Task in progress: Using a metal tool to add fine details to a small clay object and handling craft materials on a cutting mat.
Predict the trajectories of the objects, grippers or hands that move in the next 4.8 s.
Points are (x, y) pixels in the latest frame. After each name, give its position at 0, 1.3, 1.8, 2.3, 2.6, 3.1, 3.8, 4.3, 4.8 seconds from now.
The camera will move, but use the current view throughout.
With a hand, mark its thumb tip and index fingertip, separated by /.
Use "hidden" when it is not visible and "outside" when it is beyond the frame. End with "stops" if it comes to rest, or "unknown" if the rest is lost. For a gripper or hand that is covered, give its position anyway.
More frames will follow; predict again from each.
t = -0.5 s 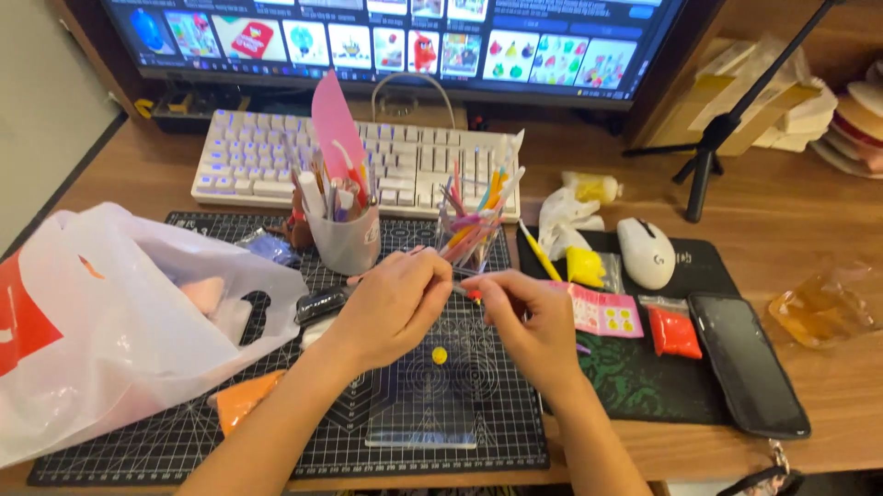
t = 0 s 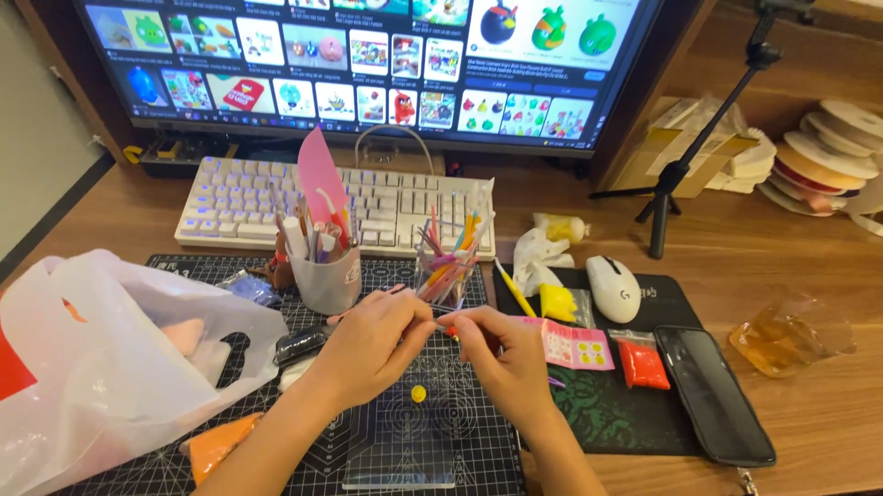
small yellow clay figure: (418, 394) (418, 394) (418, 394) (418, 394) (418, 394) (418, 394) (453, 384) (473, 395) (473, 395)
left hand: (432, 324)/(424, 335) (441, 324)/(441, 319) (441, 325)/(436, 322) (443, 322)/(437, 322) (440, 319)/(441, 314) (408, 299)/(400, 311) (414, 303)/(415, 297) (427, 360)/(418, 360) (414, 412)/(417, 407)
right hand: (459, 319)/(438, 327) (454, 341)/(454, 324) (454, 334)/(456, 323) (451, 330)/(450, 324) (468, 324)/(449, 322) (436, 398)/(420, 373) (455, 389)/(447, 381) (515, 404)/(504, 387) (453, 469)/(445, 452)

